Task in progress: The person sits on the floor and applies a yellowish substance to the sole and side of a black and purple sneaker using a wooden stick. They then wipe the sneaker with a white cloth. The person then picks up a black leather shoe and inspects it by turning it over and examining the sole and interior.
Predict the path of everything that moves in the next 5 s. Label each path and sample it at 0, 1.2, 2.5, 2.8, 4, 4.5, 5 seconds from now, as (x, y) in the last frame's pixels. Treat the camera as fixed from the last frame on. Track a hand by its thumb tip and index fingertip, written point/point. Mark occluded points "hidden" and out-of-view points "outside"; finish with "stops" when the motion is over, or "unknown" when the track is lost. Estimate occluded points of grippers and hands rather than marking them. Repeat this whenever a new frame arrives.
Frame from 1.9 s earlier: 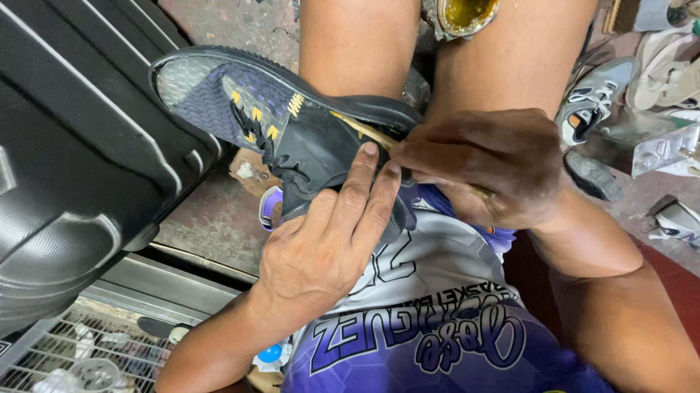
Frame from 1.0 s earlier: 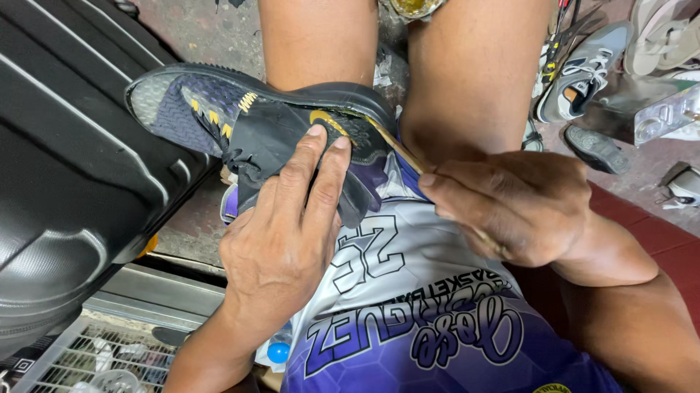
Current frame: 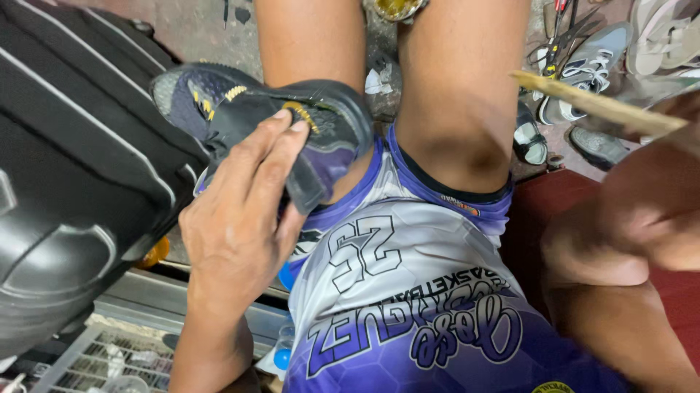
black and purple sneaker: (262, 129) (273, 101) hidden hidden (239, 20) (259, 39) (256, 57)
wooden stick: (596, 105) (592, 126) (438, 38) (568, 64) hidden hidden hidden
left hand: (297, 191)/(295, 123) (271, 106)/(216, 5) unknown
right hand: (611, 140)/(623, 108) (666, 95)/(600, 77) (430, 43)/(440, 35) (618, 3)/(589, 3) (470, 2)/outside (517, 5)/(535, 14) (518, 8)/(540, 14)

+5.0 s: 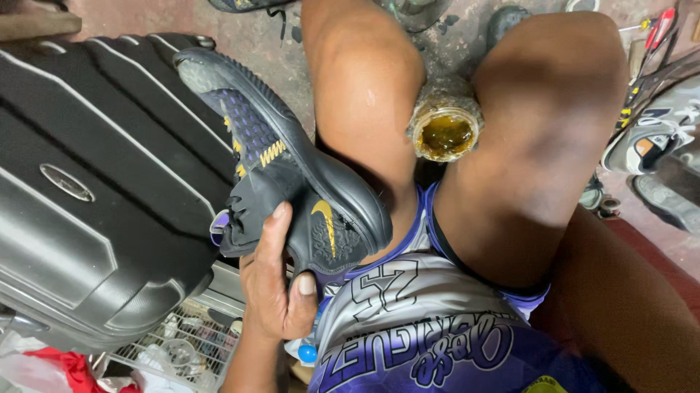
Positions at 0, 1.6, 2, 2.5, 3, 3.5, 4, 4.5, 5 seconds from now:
black and purple sneaker: (279, 175) (267, 196) (253, 220) (263, 234) (273, 226) (287, 214) (284, 210) (285, 202) (290, 203)
white cloth: hidden hidden (601, 139) (400, 248) (346, 232) (375, 220) (393, 228) (395, 235) (421, 251)
left hand: (305, 275)/(279, 209) (320, 270)/(268, 212) (317, 280)/(260, 224) (345, 281)/(316, 250) (362, 282)/(335, 249) (369, 281)/(345, 243) (363, 272)/(338, 237) (357, 263)/(333, 226) (348, 269)/(329, 230)
right hand: (555, 107)/(576, 122) (499, 97)/(526, 76) (604, 129)/(625, 113) (411, 252)/(405, 244) (336, 234)/(347, 228) (366, 220)/(377, 217) (388, 229)/(397, 229) (388, 236)/(401, 237) (434, 272)/(436, 269)

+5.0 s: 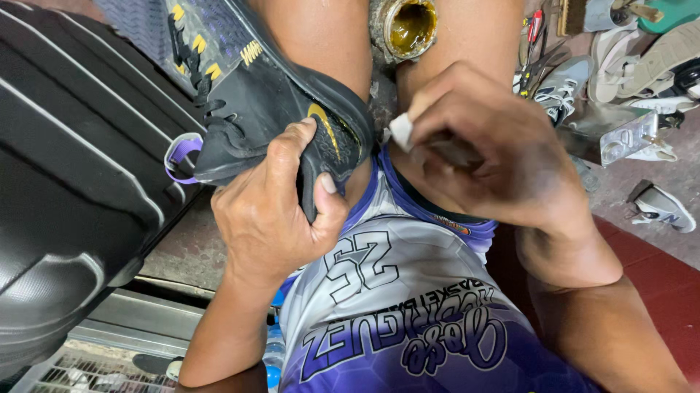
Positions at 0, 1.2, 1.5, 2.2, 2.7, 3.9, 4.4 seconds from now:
black and purple sneaker: (257, 87) (249, 94) (250, 94) (251, 110) (285, 89) (410, 75) (439, 118)
white cloth: (400, 131) (553, 128) (582, 128) (409, 182) hidden hidden hidden
left hand: (324, 171)/(303, 121) (280, 168)/(264, 121) (283, 186)/(264, 141) (290, 199)/(274, 152) (358, 200)/(348, 148) (361, 384)/(355, 361) (374, 382)/(385, 361)
right hand: (414, 158)/(418, 141) (556, 94)/(553, 88) (553, 99)/(555, 90) (413, 180)/(401, 145) (406, 119)/(374, 132) (467, 117)/(395, 99) (485, 108)/(404, 87)

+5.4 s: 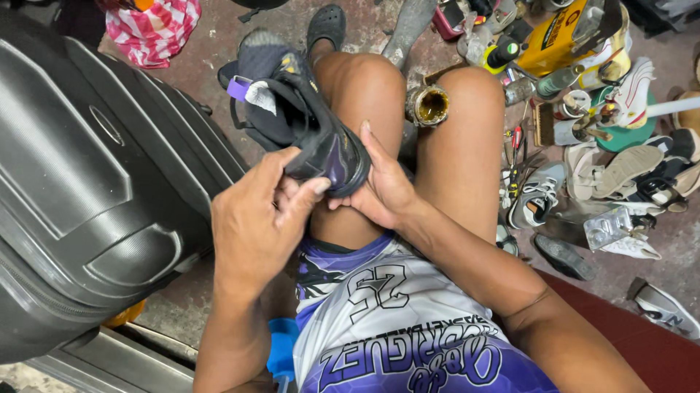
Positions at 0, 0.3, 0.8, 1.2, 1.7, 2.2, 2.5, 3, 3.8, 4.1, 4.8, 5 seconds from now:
black and purple sneaker: (297, 115) (279, 116) (256, 106) (264, 104) (225, 54) (199, 50) (225, 48) (230, 34) stops
jar of yellow glue: (427, 106) (427, 106) (427, 106) (427, 106) (443, 73) (455, 80) (473, 94) (504, 101) (456, 76) (488, 72) (458, 92) (447, 85)
left hand: (321, 179)/(298, 152) (262, 116)/(256, 128) (247, 90)/(231, 111) (255, 87)/(242, 106) (209, 37)/(202, 47) (219, 45)/(203, 42) (242, 52)/(223, 43) (351, 45)/(344, 19) (444, 103)/(427, 61) (483, 100)/(454, 51) (458, 129)/(447, 70) (451, 121)/(438, 69)
right hand: (371, 125)/(319, 146) (368, 153)/(322, 169) (401, 149)/(436, 77) (402, 139)/(432, 76) (436, 114)/(467, 50) (449, 131)/(479, 71) (457, 142)/(490, 91) (457, 145)/(501, 79) (524, 194)/(548, 151) (468, 211)/(475, 195) (494, 164)/(505, 151) (462, 148)/(472, 127)

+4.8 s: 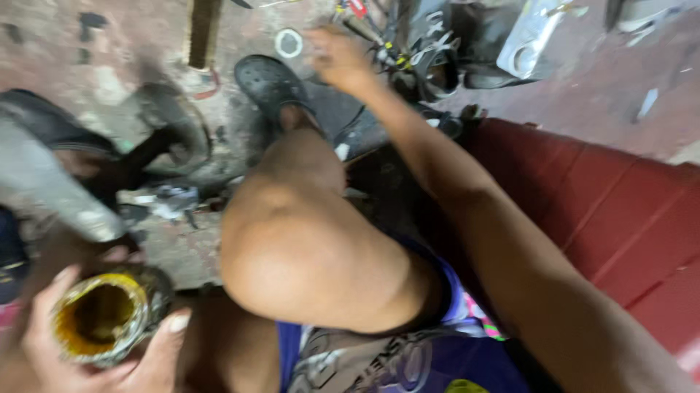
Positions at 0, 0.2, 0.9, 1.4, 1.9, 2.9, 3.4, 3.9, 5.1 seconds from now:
jar of yellow glue: (109, 314) (95, 307) (139, 283) (148, 371) (166, 361) (299, 33) hidden hidden hidden
white and blue jar lid: (289, 43) (260, 39) (336, 84) (190, 324) (225, 280) (349, 13) hidden hidden hidden
left hand: (173, 314)/(72, 288) (161, 305)/(71, 277) (99, 341)/(96, 247) outside/(155, 324) outside/(169, 353) (155, 336)/(121, 281) (180, 270)/(134, 235) (187, 269)/(151, 230) (194, 277)/(179, 235)
right hand: (312, 57)/(303, 31) (273, 61)/(250, 29) (380, 72)/(300, 86) (210, 381)/(129, 374) (224, 347)/(184, 307) (348, 25)/(346, 30) unknown

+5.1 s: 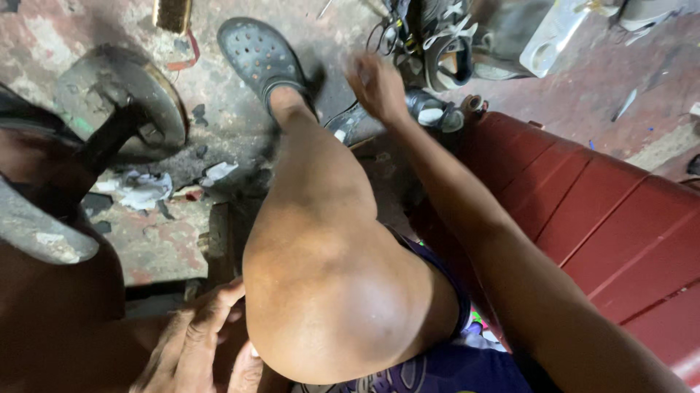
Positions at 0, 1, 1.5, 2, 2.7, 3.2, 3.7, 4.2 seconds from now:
black leather shoe: (432, 112) (478, 84) hidden hidden outside outside hidden hidden
red-handled tool: hidden hidden outside hidden hidden (343, 370) outside hidden
left hand: (256, 336)/(231, 286) outside unknown
right hand: (347, 73)/(353, 56) (506, 91)/(501, 113) unknown

